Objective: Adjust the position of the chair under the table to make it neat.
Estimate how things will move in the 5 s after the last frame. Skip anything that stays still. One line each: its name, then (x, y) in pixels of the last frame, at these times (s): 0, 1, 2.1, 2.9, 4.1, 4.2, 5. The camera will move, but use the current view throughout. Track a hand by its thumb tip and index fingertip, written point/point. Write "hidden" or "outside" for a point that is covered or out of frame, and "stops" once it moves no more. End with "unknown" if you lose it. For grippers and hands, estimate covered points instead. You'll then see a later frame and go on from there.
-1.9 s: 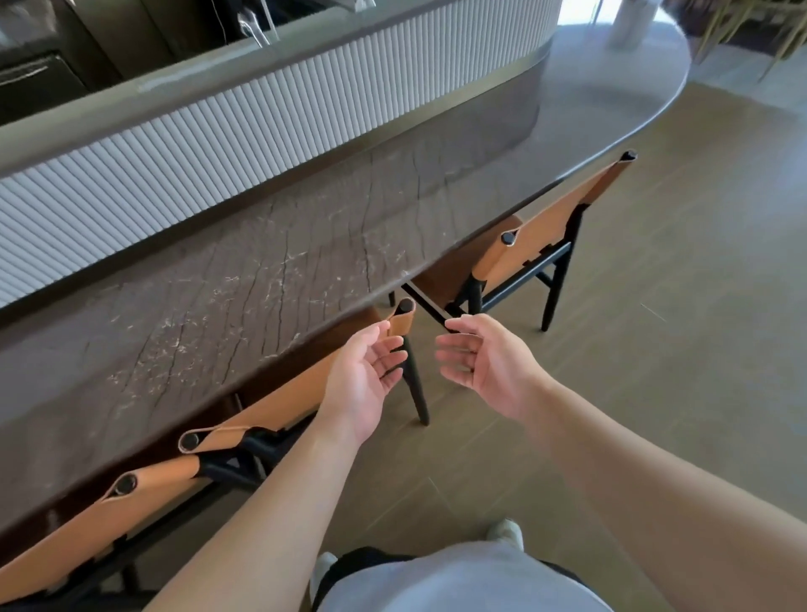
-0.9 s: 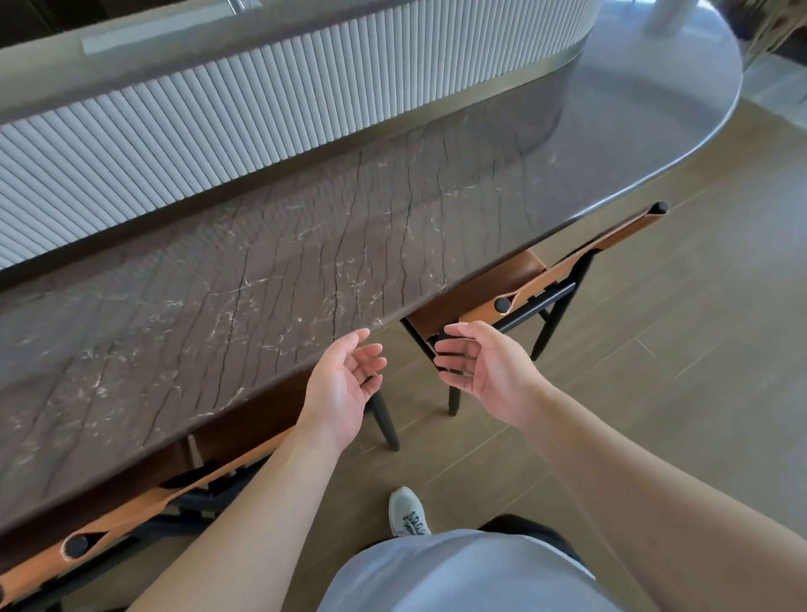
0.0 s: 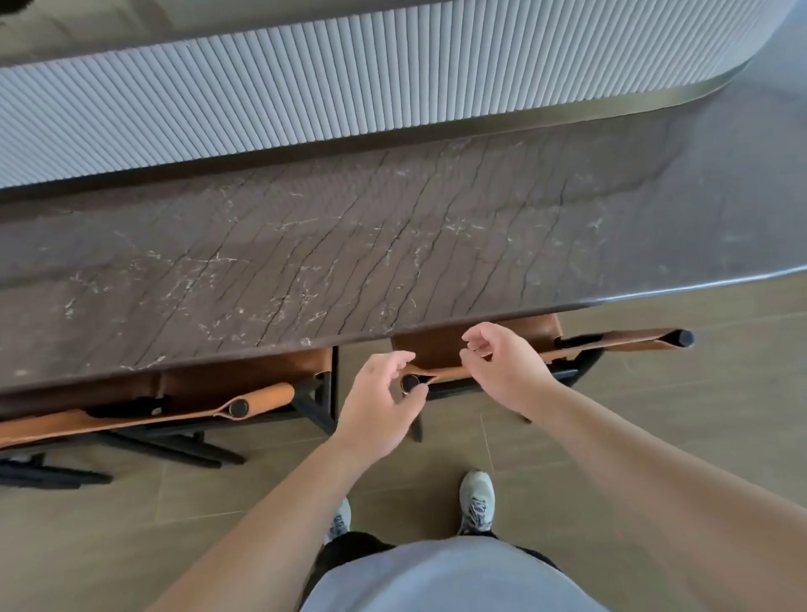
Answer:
tan leather chair with black frame: (504, 357) (502, 358) (449, 367) (433, 363) (424, 372) stops
left hand: (422, 385)/(417, 357) (412, 401)/(429, 387) (364, 377)/(367, 380) (353, 382)/(354, 370) (249, 415)/(241, 403) (248, 414)/(241, 402) (271, 387)/(261, 364)
right hand: (461, 351)/(460, 340) (576, 362)/(553, 354) (520, 370)/(494, 356) (488, 371)/(466, 359) (318, 395)/(324, 381) (317, 394)/(323, 380) (297, 384)/(302, 369)

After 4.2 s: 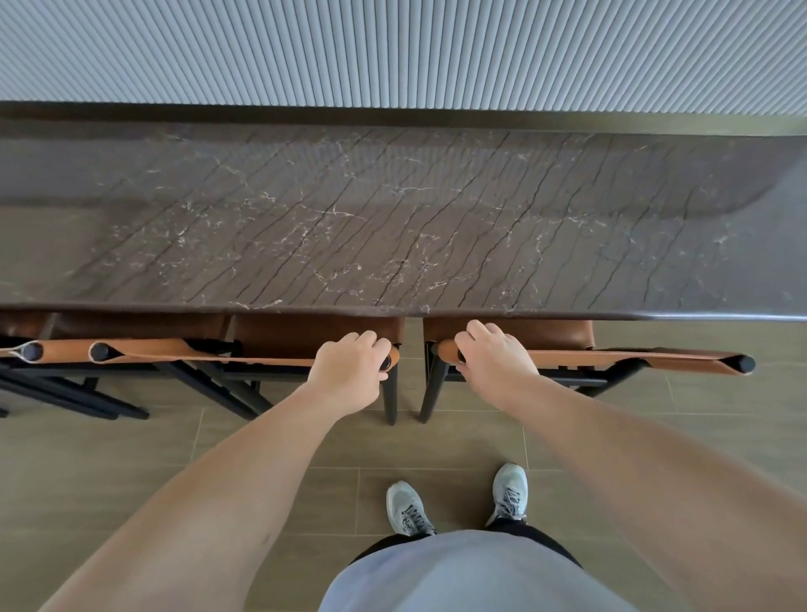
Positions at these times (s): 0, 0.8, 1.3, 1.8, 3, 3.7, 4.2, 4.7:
left hand: (384, 369)/(377, 355) (433, 345)/(427, 320) (572, 318)/(579, 302) outside outside outside outside outside
right hand: (457, 360)/(462, 347) (455, 346)/(454, 332) (653, 330)/(624, 325) outside outside outside outside outside

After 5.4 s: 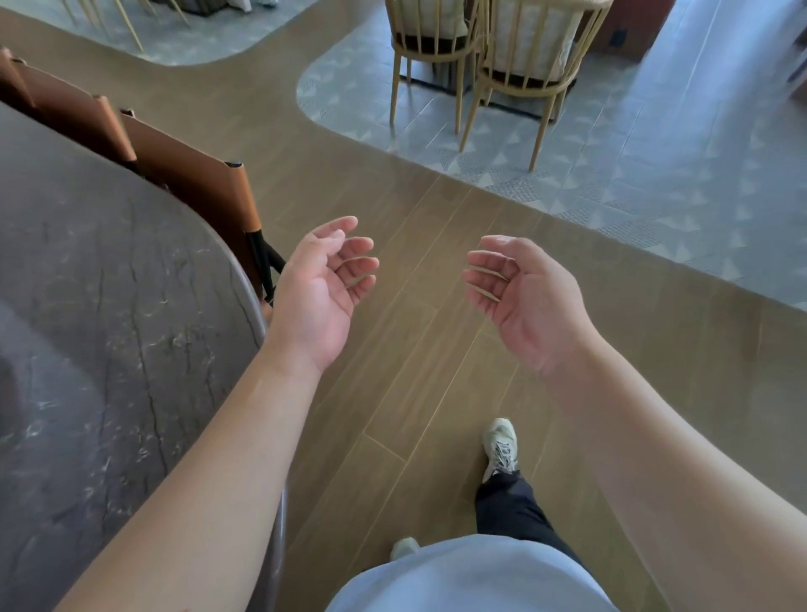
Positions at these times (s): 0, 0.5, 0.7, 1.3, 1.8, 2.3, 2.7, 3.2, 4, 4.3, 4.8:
left hand: (337, 237)/(355, 222) (420, 96)/(432, 80) (386, 83)/(395, 68) (252, 51)/(257, 44) (183, 31)/(188, 26) outside outside outside (32, 33)/(25, 38) (27, 45)/(20, 52) (9, 45)/(2, 56)
right hand: (495, 247)/(482, 242) (519, 92)/(512, 90) (487, 74)/(482, 72) (331, 10)/(326, 15) outside outside outside outside (23, 1)/(21, 1) (16, 27)/(13, 28) (0, 45)/outside

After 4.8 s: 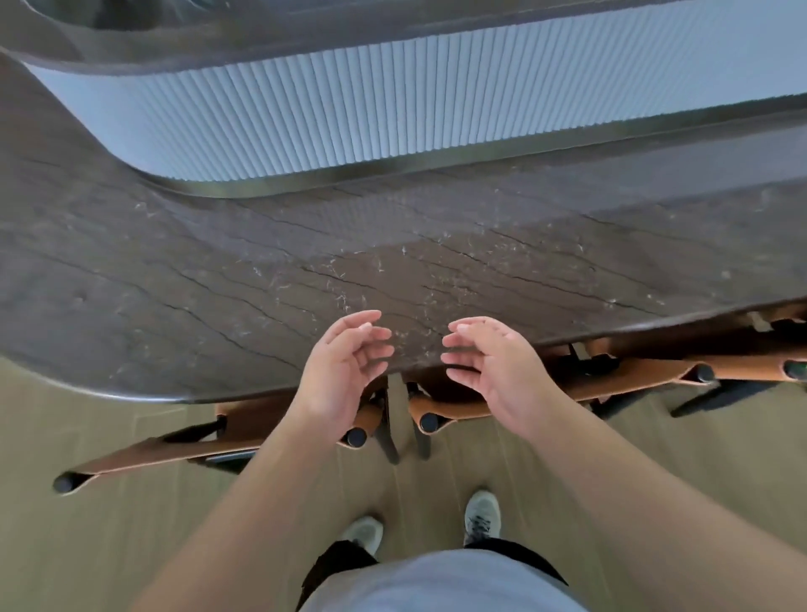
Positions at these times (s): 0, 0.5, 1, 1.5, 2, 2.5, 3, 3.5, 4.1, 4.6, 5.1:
tan leather chair with black frame: (246, 435) (246, 435) (246, 435) (260, 432) (265, 430) (265, 430) (265, 432) (271, 437) (273, 437) (267, 428) (267, 428)
tan leather chair with black frame: (542, 385) (542, 385) (542, 385) (519, 388) (521, 383) (517, 388) (517, 387) (516, 390) (515, 388) (531, 397) (531, 397)
left hand: (368, 332)/(381, 316) (318, 402)/(328, 390) (333, 403)/(339, 395) (363, 441)/(363, 415) (364, 437)/(356, 421) (364, 439)/(358, 428) (366, 437)/(356, 427) (371, 436)/(358, 433) (373, 436)/(365, 427) (382, 406)/(380, 391) (413, 390)/(429, 380)
right hand: (461, 330)/(450, 327) (409, 363)/(398, 366) (399, 377)/(392, 383) (419, 432)/(408, 414) (434, 425)/(412, 410) (430, 425)/(417, 415) (427, 426)/(419, 414) (424, 429)/(414, 415) (424, 425)/(411, 413) (412, 416)/(406, 400) (483, 405)/(473, 397)

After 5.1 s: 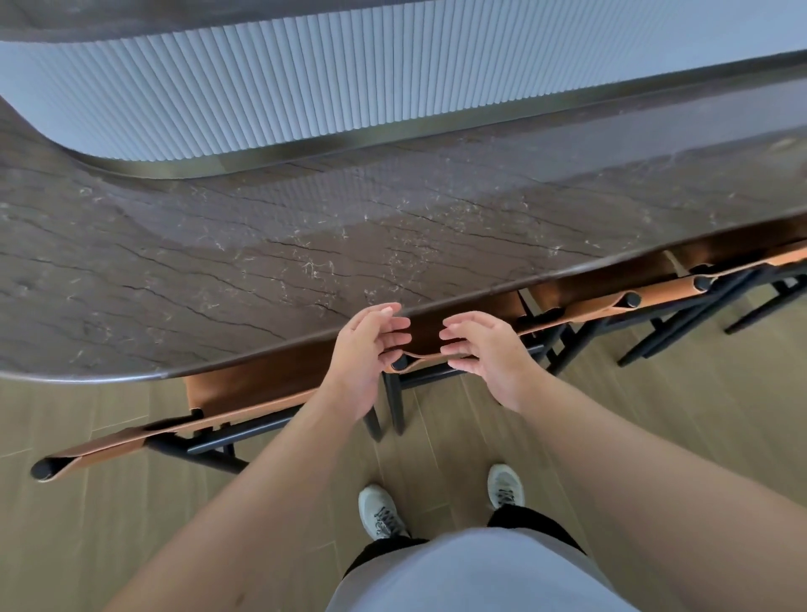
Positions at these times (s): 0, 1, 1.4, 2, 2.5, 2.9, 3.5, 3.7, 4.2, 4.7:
tan leather chair with black frame: (511, 328) (511, 328) (511, 328) (511, 328) (511, 328) (498, 331) (465, 341) (459, 346) (443, 354) (430, 344)
tan leather chair with black frame: (637, 290) (637, 290) (637, 290) (637, 290) (637, 290) (644, 296) (657, 291) (662, 290) (674, 286) (692, 275)
left hand: (388, 317)/(401, 308) (801, 293)/(765, 280) (732, 270)/(723, 264) (666, 244)/(676, 236) (646, 265)/(651, 259) (643, 293)/(622, 283) (632, 298)/(622, 292) (635, 295)/(623, 290) (633, 296)/(624, 290) (658, 265)/(640, 262)
right hand: (452, 327)/(442, 322) outside (804, 283)/(781, 277) (733, 245)/(722, 243) (704, 253)/(700, 254) (697, 292)/(679, 277) (707, 304)/(703, 290) (710, 303)/(706, 286) (691, 292)/(685, 285) (684, 293)/(669, 276)

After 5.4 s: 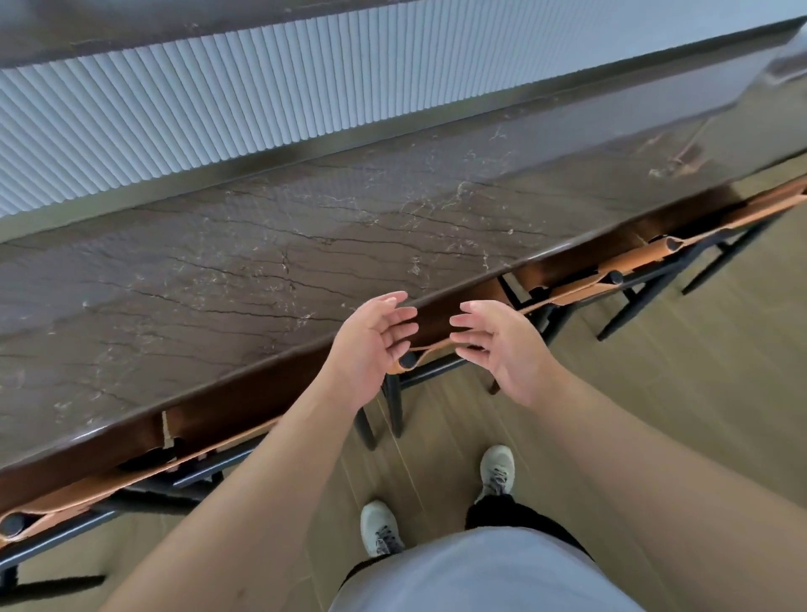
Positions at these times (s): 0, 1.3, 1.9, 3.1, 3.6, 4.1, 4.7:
tan leather chair with black frame: (605, 271) (605, 271) (605, 271) (601, 277) (599, 278) (599, 280) (590, 288)
left hand: (393, 308)/(408, 297) (800, 258)/(794, 258) (733, 199)/(738, 195) (694, 253)/(678, 243) (674, 257)/(668, 242) (667, 255)/(665, 249) (661, 264)/(656, 259)
right hand: (471, 307)/(459, 307) outside outside (792, 195)/(781, 195) (802, 201)/(784, 198) (802, 203)/(783, 202) (793, 216)/(775, 208)

